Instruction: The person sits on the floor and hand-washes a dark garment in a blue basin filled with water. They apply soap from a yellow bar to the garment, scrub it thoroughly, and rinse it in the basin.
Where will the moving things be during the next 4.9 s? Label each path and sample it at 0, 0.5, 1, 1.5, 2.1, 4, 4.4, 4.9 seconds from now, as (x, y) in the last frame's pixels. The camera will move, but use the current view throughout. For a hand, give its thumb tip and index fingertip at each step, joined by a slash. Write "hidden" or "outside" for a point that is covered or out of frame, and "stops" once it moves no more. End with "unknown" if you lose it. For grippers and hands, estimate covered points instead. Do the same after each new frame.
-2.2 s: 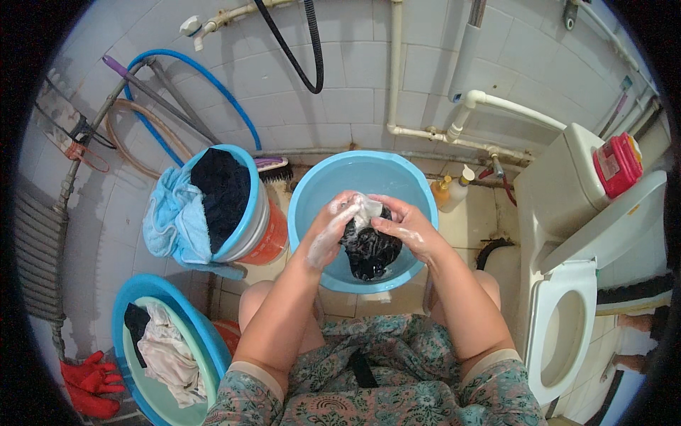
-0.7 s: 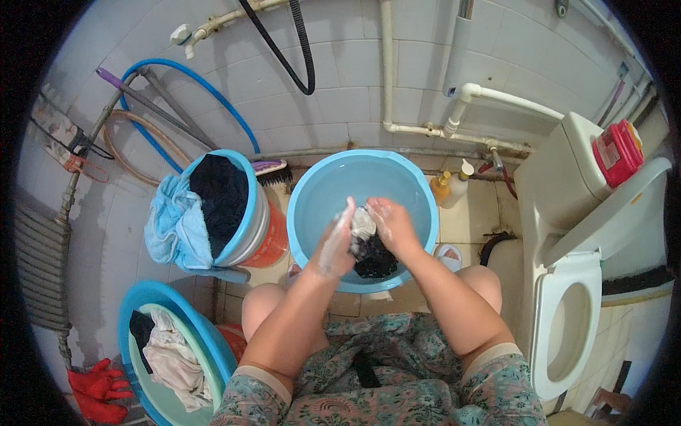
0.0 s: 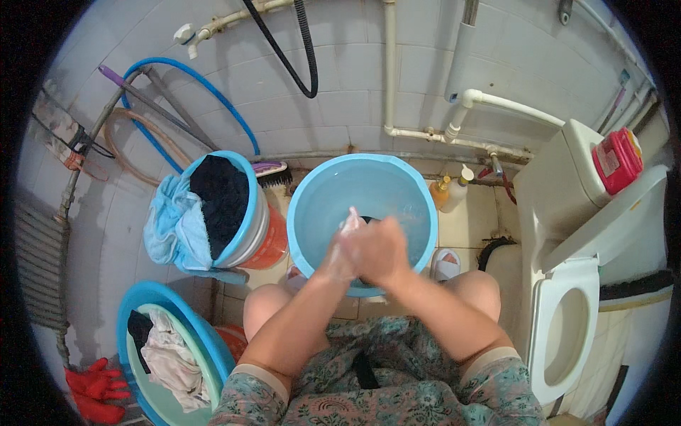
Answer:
black garment with white lining: (365, 226) (378, 250) (383, 242) (371, 240) (370, 260) (379, 238) (378, 246) (358, 247)
left hand: (356, 217)/(376, 221) (355, 214)/(375, 213) (364, 207)/(387, 213) (373, 212)/(388, 224) (356, 214)/(377, 214) (351, 213)/(371, 211) (361, 210)/(382, 214) (369, 213)/(391, 213)
right hand: (357, 228)/(362, 230) (363, 219)/(366, 218) (394, 180)/(395, 198) (372, 213)/(380, 221) (356, 227)/(365, 230) (353, 235)/(359, 240) (375, 202)/(382, 211) (371, 218)/(376, 218)

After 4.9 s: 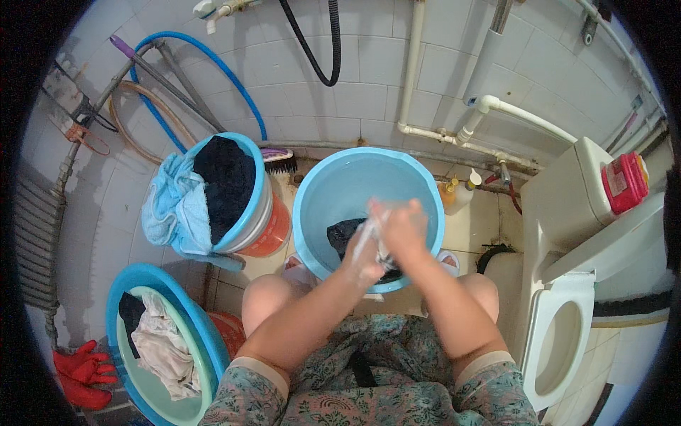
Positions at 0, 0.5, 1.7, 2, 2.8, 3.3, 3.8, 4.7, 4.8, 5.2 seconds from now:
black garment with white lining: (360, 243) (356, 234) (333, 239) (349, 245) (380, 240) (337, 239) (372, 243) (359, 243) (359, 243) (355, 239)
left hand: (374, 209)/(395, 211) (360, 212)/(377, 215) (349, 206)/(365, 212) (370, 206)/(384, 215) (354, 189)/(376, 195) (360, 195)/(375, 206) (371, 200)/(395, 208) (363, 211)/(368, 179) (364, 209)/(368, 180) (360, 207)/(365, 185)
right hand: (375, 214)/(380, 215) (365, 223)/(367, 229) (345, 239)/(353, 245) (366, 212)/(379, 224) (397, 182)/(389, 201) (357, 231)/(367, 236) (384, 204)/(394, 211) (366, 219)/(373, 217) (371, 218)/(375, 219) (383, 213)/(388, 210)

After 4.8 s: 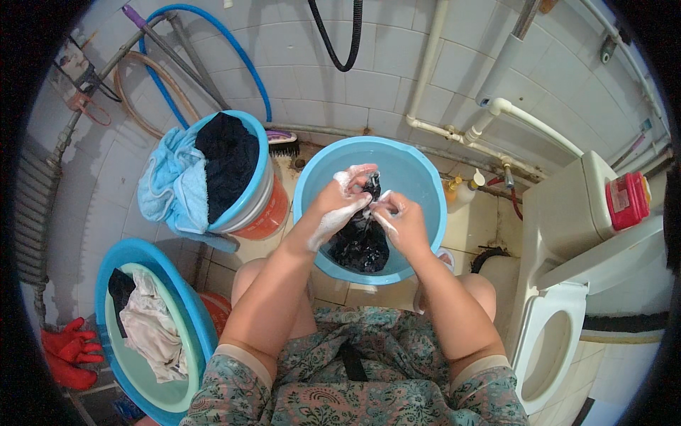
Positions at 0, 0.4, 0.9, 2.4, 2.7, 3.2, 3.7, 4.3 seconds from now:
black garment with white lining: (361, 232) (357, 227) (358, 224) (362, 218) (364, 218) (365, 214) (376, 212) (370, 220)
left hand: (369, 198)/(375, 168) (366, 196)/(371, 174) (353, 185)/(363, 175) (343, 171)/(350, 166) (338, 170)/(345, 166) (346, 173)/(352, 169) (354, 176)/(366, 175) (376, 204)/(367, 189)
right hand: (375, 208)/(379, 209) (387, 204)/(392, 202) (384, 205)/(387, 197) (377, 220)/(378, 205) (383, 210)/(396, 208) (374, 238)/(371, 214) (392, 205)/(387, 186) (393, 207)/(407, 175)

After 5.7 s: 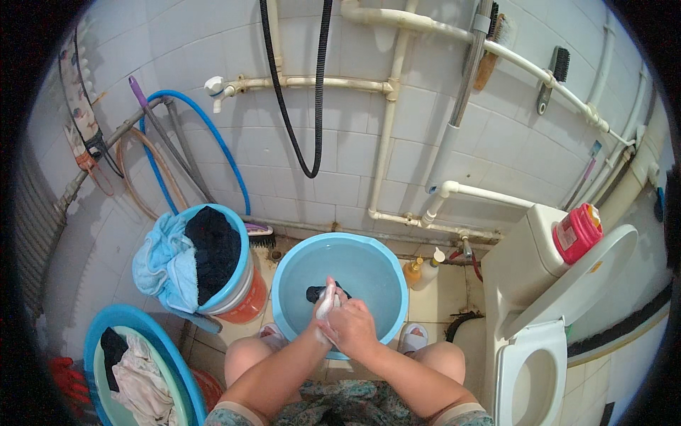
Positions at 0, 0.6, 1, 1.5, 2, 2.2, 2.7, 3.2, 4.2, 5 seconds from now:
black garment with white lining: (323, 295) (360, 308) (328, 313) (323, 312) (341, 306) (336, 304) (336, 297) (341, 294) (344, 295) (338, 295)
left hand: (328, 286)/(340, 291) (352, 289)/(361, 289) (338, 285)/(362, 289) (336, 284)/(354, 290) (322, 270)/(330, 262) (315, 267)/(320, 256) (313, 262)/(317, 255) (315, 261)/(321, 256) (324, 265)/(330, 262) (328, 278)/(337, 263)
right hand: (323, 316)/(332, 319) (384, 266)/(381, 276) (341, 295)/(348, 297) (333, 302)/(341, 303) (363, 284)/(362, 280) (362, 294)/(359, 284) (379, 271)/(378, 268) (388, 268)/(390, 262) (388, 268)/(385, 266) (361, 282)/(367, 272)

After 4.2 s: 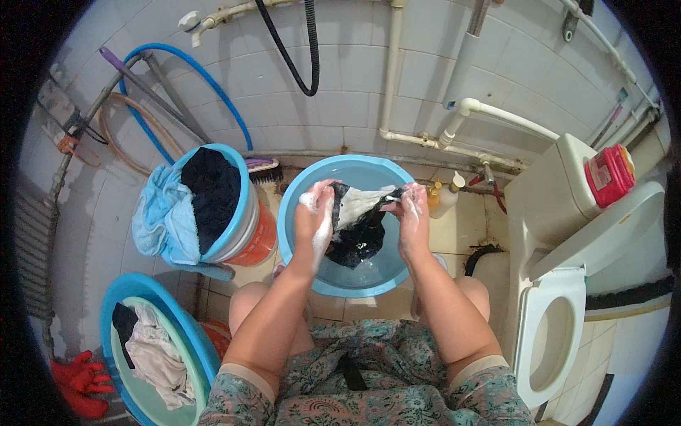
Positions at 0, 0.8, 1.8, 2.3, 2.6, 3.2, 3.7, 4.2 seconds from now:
left hand: (331, 190)/(339, 186) (338, 204)/(347, 187) (361, 211)/(373, 216) (347, 203)/(358, 205) (366, 220)/(370, 216) (362, 222)/(364, 220) (353, 220)/(356, 214) (362, 225)/(366, 218)
right hand: (406, 190)/(402, 188) (375, 208)/(382, 196) (381, 214)/(383, 181) (389, 210)/(384, 194) (388, 211)/(384, 198) (386, 214)/(387, 200) (390, 214)/(386, 201) (395, 213)/(388, 196)

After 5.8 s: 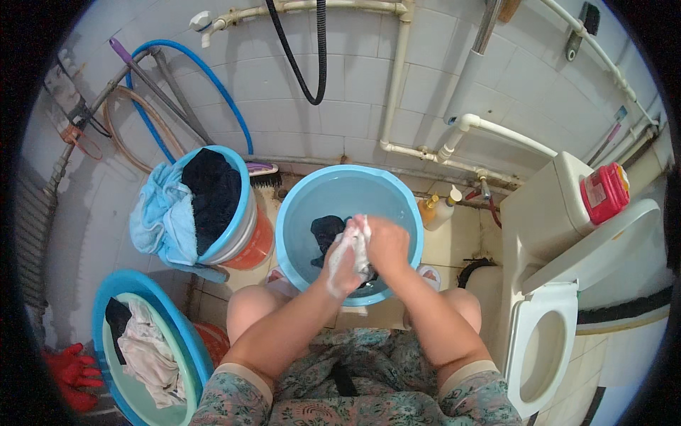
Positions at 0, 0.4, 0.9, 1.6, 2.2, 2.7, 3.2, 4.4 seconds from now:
black garment with white lining: (340, 243) (363, 251) (330, 241) (334, 251) (334, 236) (353, 226) (361, 241) (347, 237)
left hand: (348, 219)/(368, 220) (347, 213)/(363, 211) (339, 227)/(365, 230) (355, 219)/(372, 229) (302, 191)/(319, 182) (308, 202)/(321, 194) (343, 215)/(356, 213) (324, 200)/(335, 199)
right hand: (355, 230)/(363, 234) (380, 206)/(378, 210) (341, 245)/(339, 240) (347, 242)/(358, 240) (339, 273)/(340, 254) (377, 212)/(371, 203) (332, 258)/(322, 231) (345, 246)/(347, 242)

